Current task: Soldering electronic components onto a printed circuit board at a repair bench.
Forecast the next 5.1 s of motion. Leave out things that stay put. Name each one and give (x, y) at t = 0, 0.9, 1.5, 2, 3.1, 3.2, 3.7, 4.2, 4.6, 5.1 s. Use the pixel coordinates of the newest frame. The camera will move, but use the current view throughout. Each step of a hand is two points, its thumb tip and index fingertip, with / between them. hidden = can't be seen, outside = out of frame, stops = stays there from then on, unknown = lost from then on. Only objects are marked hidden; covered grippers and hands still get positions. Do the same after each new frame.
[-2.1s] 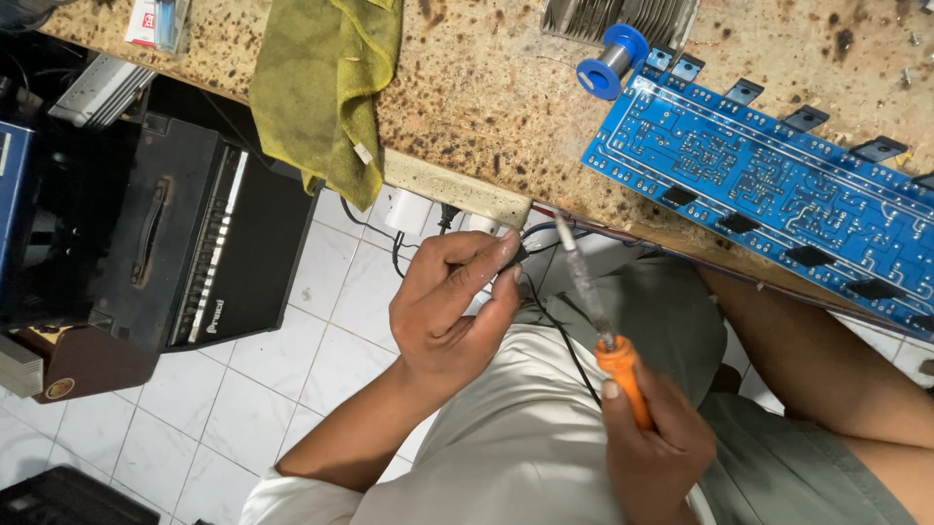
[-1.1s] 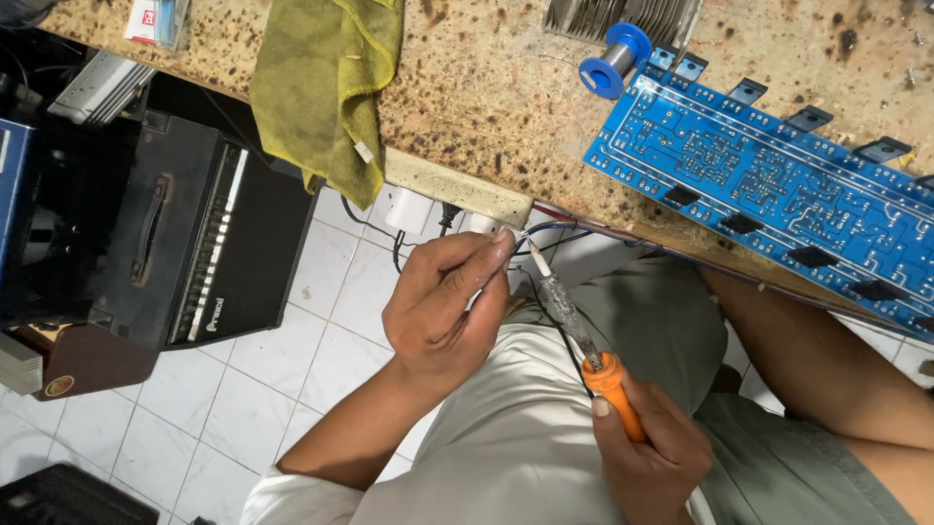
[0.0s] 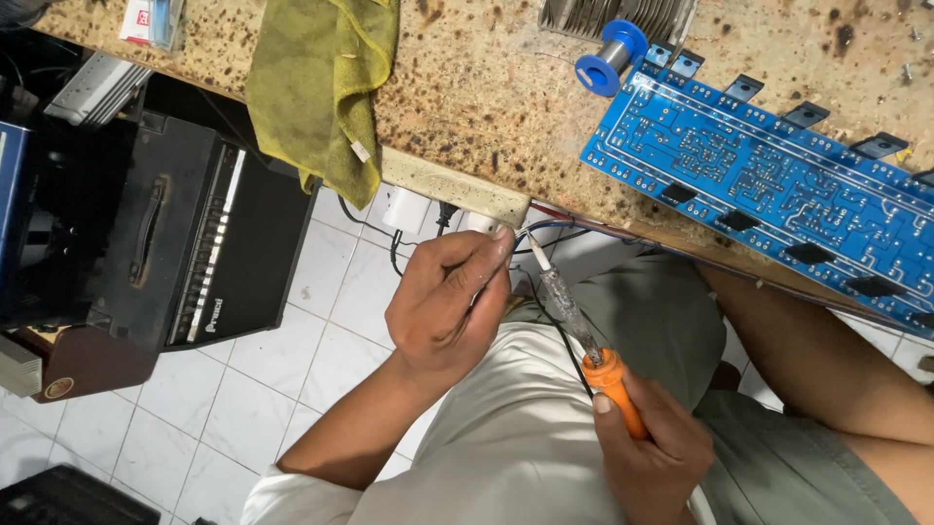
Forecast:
orange-handled soldering iron: (600, 365) (594, 365) (628, 366) (665, 310) (555, 60) stops
black power transistor: (509, 245) (508, 247) (504, 249) (488, 229) (495, 236) (524, 241) (676, 324) (856, 386) outside outside
left hand: (499, 255)/(496, 239) (495, 255)/(497, 241) (498, 254)/(495, 235) (493, 250)/(472, 213) (483, 244)/(482, 233) (515, 252)/(512, 246) (675, 329)/(677, 335) (838, 372)/(836, 370) (843, 324)/(854, 321) (873, 308)/(867, 319)
right hand: (609, 395)/(622, 378) (605, 396)/(620, 376) (626, 396)/(634, 402) (664, 371)/(693, 309) (565, 178)/(550, 149) (559, 249)/(549, 215) (671, 355)/(687, 333) (859, 395)/(822, 377) outside outside

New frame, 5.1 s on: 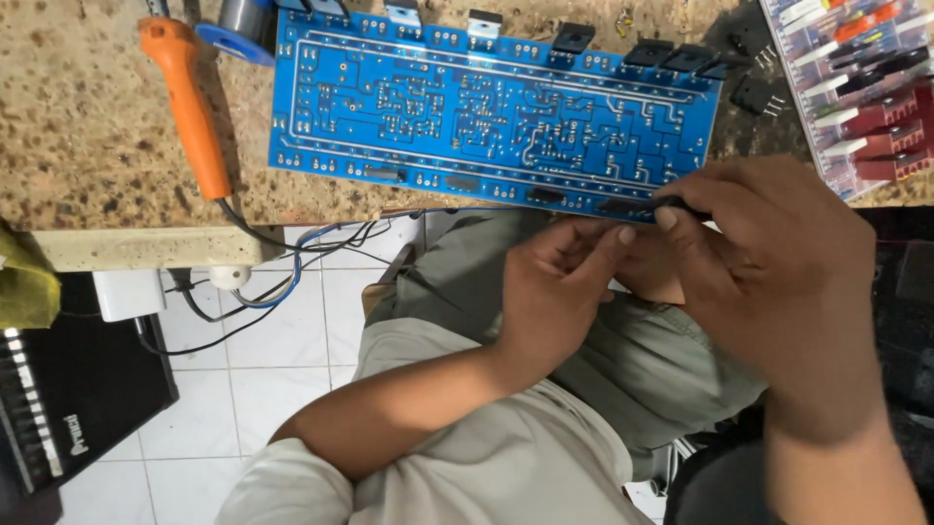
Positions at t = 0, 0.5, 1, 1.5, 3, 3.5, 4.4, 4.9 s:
black power transistor: (677, 207) (670, 208) (669, 205) (665, 210) (653, 206) (646, 204) (653, 206) (662, 207)
blue printed circuit board: (493, 117) (493, 117) (493, 117) (493, 117) (504, 127) (503, 124) (510, 127) (511, 129)
left hand: (625, 232)/(630, 238) (621, 229)/(633, 232) (625, 230)/(636, 236) (631, 231)/(634, 243) (635, 236)/(645, 235) (631, 236)/(639, 243) (644, 240)/(651, 244) (645, 242)/(647, 248)
right hand: (672, 205)/(677, 197) (672, 226)/(670, 185) (670, 216)/(670, 192) (673, 216)/(673, 201) (629, 262)/(693, 242) (639, 256)/(696, 246) (660, 231)/(721, 251) (665, 219)/(716, 245)

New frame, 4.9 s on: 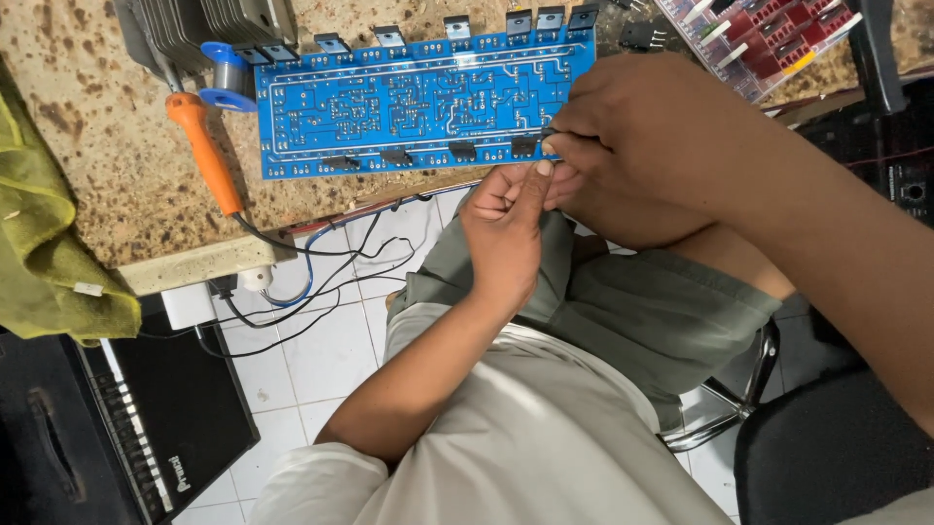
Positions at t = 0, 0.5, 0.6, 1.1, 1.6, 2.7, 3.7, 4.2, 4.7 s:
right hand: (554, 141)/(606, 154) (560, 142)/(596, 154) (562, 148)/(595, 154) (559, 188)/(599, 173) (556, 187)/(605, 173) (549, 185)/(596, 173) (549, 188)/(596, 170) (550, 185)/(580, 162) (549, 174)/(581, 160)

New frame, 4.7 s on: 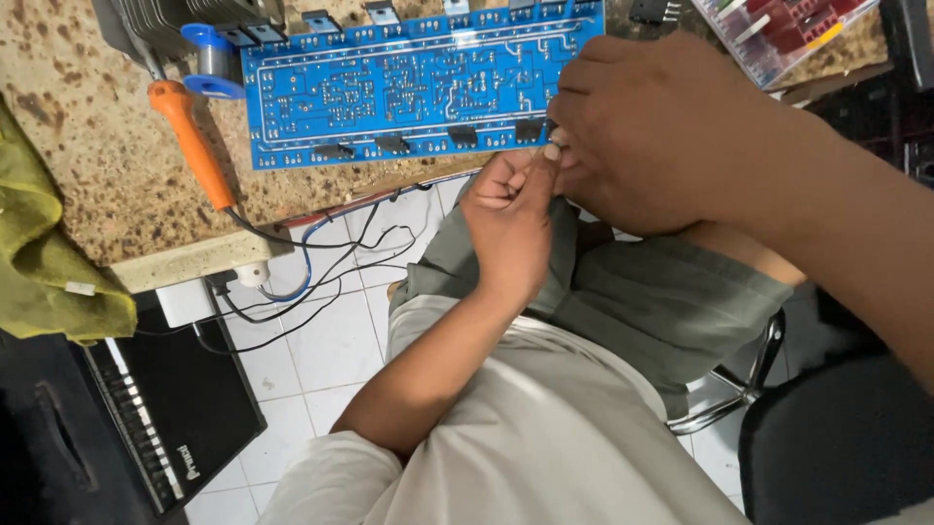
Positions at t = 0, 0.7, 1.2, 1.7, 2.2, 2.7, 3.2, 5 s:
black power transistor: hidden hidden outside outside outside outside (765, 89) hidden
blue printed circuit board: (425, 88) (430, 80) (425, 84) (431, 83) (431, 83) (431, 83) (431, 83) (454, 86)
left hand: (552, 150)/(564, 161) (550, 150)/(564, 154) (547, 147)/(565, 157) (554, 159)/(568, 175) (500, 211)/(513, 236) (472, 224)/(495, 248) (349, 213)/(366, 221) (281, 198)/(285, 177)
right hand: (558, 163)/(593, 147) (567, 150)/(600, 146) (553, 135)/(579, 139) outside outside outside (779, 96)/(780, 90) (744, 110)/(729, 104)

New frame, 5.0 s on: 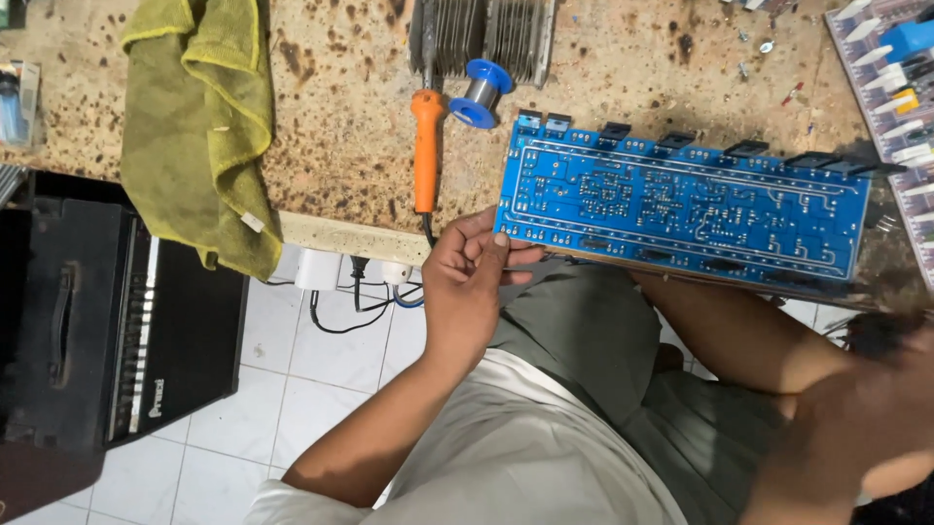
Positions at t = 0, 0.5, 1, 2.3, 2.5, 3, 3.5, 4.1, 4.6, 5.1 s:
black power transistor: hidden (573, 228) (516, 218) (491, 230) (492, 229) hidden hidden (495, 236) (479, 221) (453, 209)
blue printed circuit board: (682, 204) (680, 202) (677, 203) (679, 199) (683, 201) (687, 194) (684, 196) (686, 193) (673, 197) (639, 180)
left hand: (500, 235)/(502, 216) (492, 237)/(507, 235) (492, 235)/(504, 243) (489, 239)/(503, 236) (490, 238)/(503, 240) (491, 240)/(502, 242) (487, 243)/(504, 242) (493, 252)/(504, 238) (493, 237)/(497, 246) (490, 234)/(498, 237)
right hand: (861, 309)/(846, 298) (574, 228)/(573, 219) (520, 224)/(513, 207) (523, 230)/(540, 254) (515, 220)/(542, 245) (522, 233)/(547, 231) (516, 228)/(546, 236) (532, 224)/(551, 247) (509, 234)/(495, 210) (493, 215)/(487, 215)

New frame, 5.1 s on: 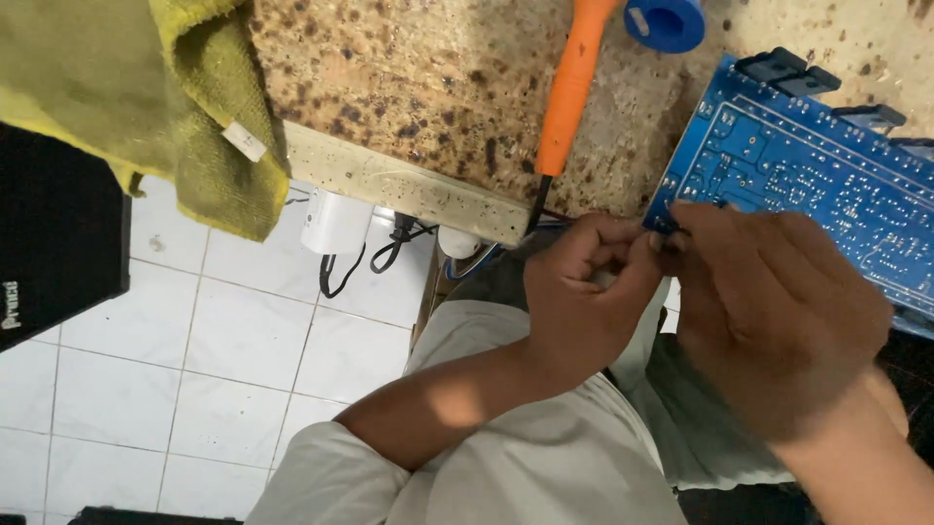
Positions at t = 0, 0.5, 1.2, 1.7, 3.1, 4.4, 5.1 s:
black power transistor: (676, 229) (683, 226) (681, 228) (706, 216) (702, 217) (692, 227) (687, 228)
blue printed circuit board: (846, 197) (819, 179) (808, 172) (807, 166) (814, 168) (773, 172) (760, 165)
right hand: (691, 229)/(675, 223) (673, 239)/(698, 215) (681, 240)/(698, 213) (705, 223)/(715, 193) (702, 221)/(707, 194) (681, 240)/(696, 234) (695, 249)/(687, 232)

